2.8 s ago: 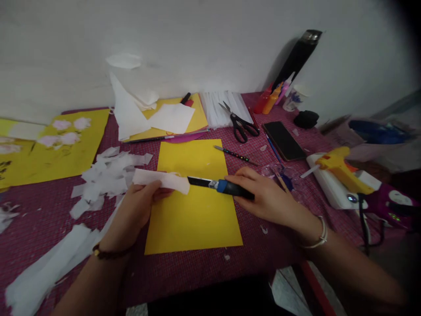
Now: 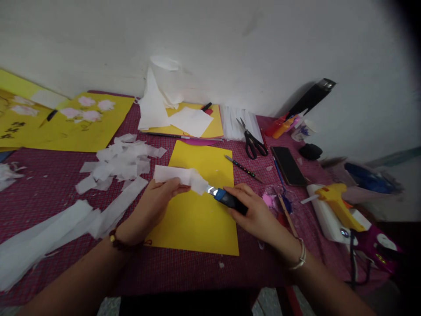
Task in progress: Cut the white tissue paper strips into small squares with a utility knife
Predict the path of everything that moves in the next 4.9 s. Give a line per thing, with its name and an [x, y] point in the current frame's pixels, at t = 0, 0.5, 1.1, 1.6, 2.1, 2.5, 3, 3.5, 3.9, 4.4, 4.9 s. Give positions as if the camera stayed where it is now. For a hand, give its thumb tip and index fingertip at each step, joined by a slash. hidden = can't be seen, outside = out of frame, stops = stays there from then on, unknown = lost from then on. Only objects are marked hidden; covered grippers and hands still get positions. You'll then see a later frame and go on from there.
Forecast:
blue and black utility knife: [222, 196] [221, 197] [223, 196] [224, 195] [224, 195] [224, 196] [223, 198] [224, 195] [222, 197] [218, 200] [223, 204]
folded white tissue strip: [181, 176] [186, 180] [182, 178] [189, 184] [189, 183] [190, 186] [191, 189] [194, 190] [191, 191] [200, 200] [193, 200]
left hand: [184, 181]/[183, 187] [182, 188]/[182, 187] [181, 182]/[183, 171] [189, 185]/[193, 183] [187, 181]/[184, 181] [190, 186]/[187, 186] [192, 192]/[188, 197] [194, 193]/[188, 198] [192, 195]/[189, 198] [199, 203]/[199, 199] [195, 208]/[194, 205]

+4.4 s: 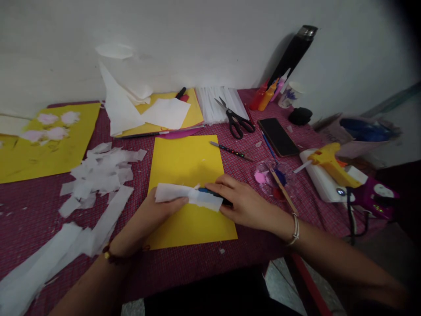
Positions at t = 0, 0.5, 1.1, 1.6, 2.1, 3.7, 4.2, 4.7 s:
blue and black utility knife: [207, 191] [212, 194] [205, 193] [205, 193] [207, 192] [215, 177] [190, 131] [203, 110]
folded white tissue strip: [188, 196] [178, 199] [185, 194] [187, 199] [188, 199] [50, 219] hidden hidden
left hand: [188, 199]/[188, 194] [182, 206]/[181, 203] [189, 196]/[186, 205] [190, 197]/[189, 206] [190, 195]/[191, 220] [58, 215]/[70, 213] unknown
right hand: [221, 203]/[203, 188] [229, 201]/[209, 188] [221, 200]/[205, 187] [221, 201]/[205, 187] [222, 200]/[207, 186] [230, 185]/[217, 171] [208, 137]/[196, 127] [208, 117]/[209, 112]

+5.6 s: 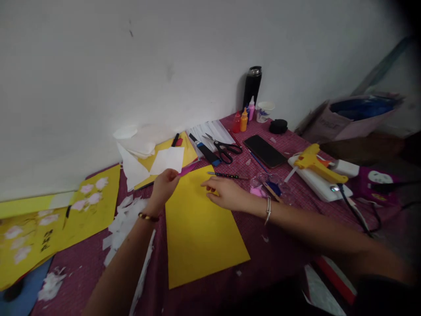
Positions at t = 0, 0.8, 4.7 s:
white tissue sheet: [168, 161] [199, 195] hidden
left hand: [180, 177]/[178, 177] [199, 208]/[195, 210] [194, 189]/[192, 166]
right hand: [209, 192]/[201, 186] [208, 210]/[208, 208] [185, 190]/[175, 184]

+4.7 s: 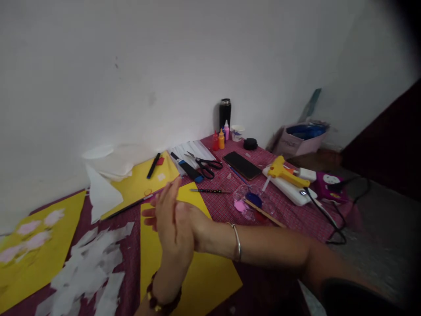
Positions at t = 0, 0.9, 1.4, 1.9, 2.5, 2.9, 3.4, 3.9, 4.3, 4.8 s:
white tissue sheet: hidden hidden hidden hidden [178, 228] [183, 242] [185, 248] [177, 243] [188, 241] [161, 243]
left hand: [173, 204]/[172, 179] [171, 204]/[175, 182] [212, 220]/[204, 183] [217, 216]/[199, 180] [153, 204]/[161, 206] [186, 249]/[182, 234] [183, 252]/[182, 254] [169, 253]/[168, 262] [186, 262]/[178, 265] [159, 240]/[159, 230]
right hand: [164, 205]/[152, 201] [168, 198]/[155, 207] [206, 196]/[184, 174] [188, 180]/[181, 167] [175, 222]/[168, 212] [179, 235]/[176, 227] [186, 251]/[174, 236] [194, 211]/[197, 207] [186, 227]/[191, 225] [187, 226]/[193, 226]

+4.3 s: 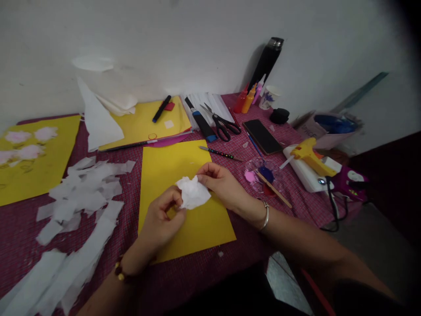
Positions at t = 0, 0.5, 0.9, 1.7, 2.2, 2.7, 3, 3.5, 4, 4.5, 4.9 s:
white tissue sheet: [193, 192] [165, 187] [190, 202] [168, 205] [185, 191] [194, 179] [186, 190] [182, 192] [178, 194] [186, 197] [181, 199]
left hand: [188, 210]/[180, 210] [164, 183]/[163, 175] [178, 191]/[179, 189] [147, 179]/[151, 190] [187, 211]/[184, 197] [155, 183]/[148, 183] [187, 200]/[188, 201] [191, 208]/[193, 209] [185, 203]/[190, 211] [182, 203]/[184, 209] [182, 203]/[187, 213]
right hand: [193, 179]/[198, 179] [196, 179]/[201, 180] [191, 184]/[196, 181] [197, 173]/[200, 185] [196, 175]/[195, 170] [208, 161]/[205, 160] [198, 189]/[183, 183] [189, 206]/[174, 187] [191, 207]/[176, 189] [193, 210]/[174, 190] [190, 204]/[182, 202]

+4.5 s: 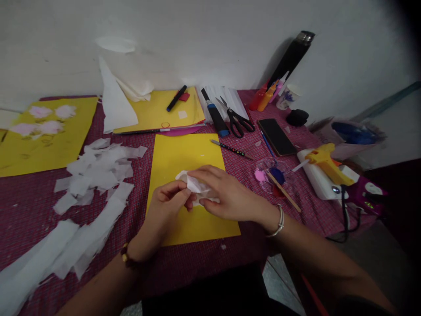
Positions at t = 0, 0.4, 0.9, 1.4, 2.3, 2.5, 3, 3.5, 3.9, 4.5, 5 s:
white tissue sheet: [195, 186] [191, 187] [191, 188] [195, 190] [196, 190] [204, 174] [200, 182] [196, 191] [192, 197] [195, 197] [196, 201]
thin white tissue ply: hidden hidden hidden hidden hidden hidden [229, 153] [209, 170] [216, 160] stops
left hand: [192, 191]/[192, 198] [192, 192]/[196, 202] [193, 191]/[198, 200] [194, 197]/[198, 206] [196, 191]/[197, 198] [186, 184]/[183, 191] unknown
right hand: [202, 200]/[185, 178] [199, 193]/[192, 190] [201, 191]/[191, 190] [201, 186]/[201, 191] [202, 187]/[201, 189] [223, 156]/[227, 154] [249, 135]/[253, 134] [226, 159]/[222, 156] [197, 190]/[193, 186] [204, 188]/[200, 185] [199, 194]/[197, 193]

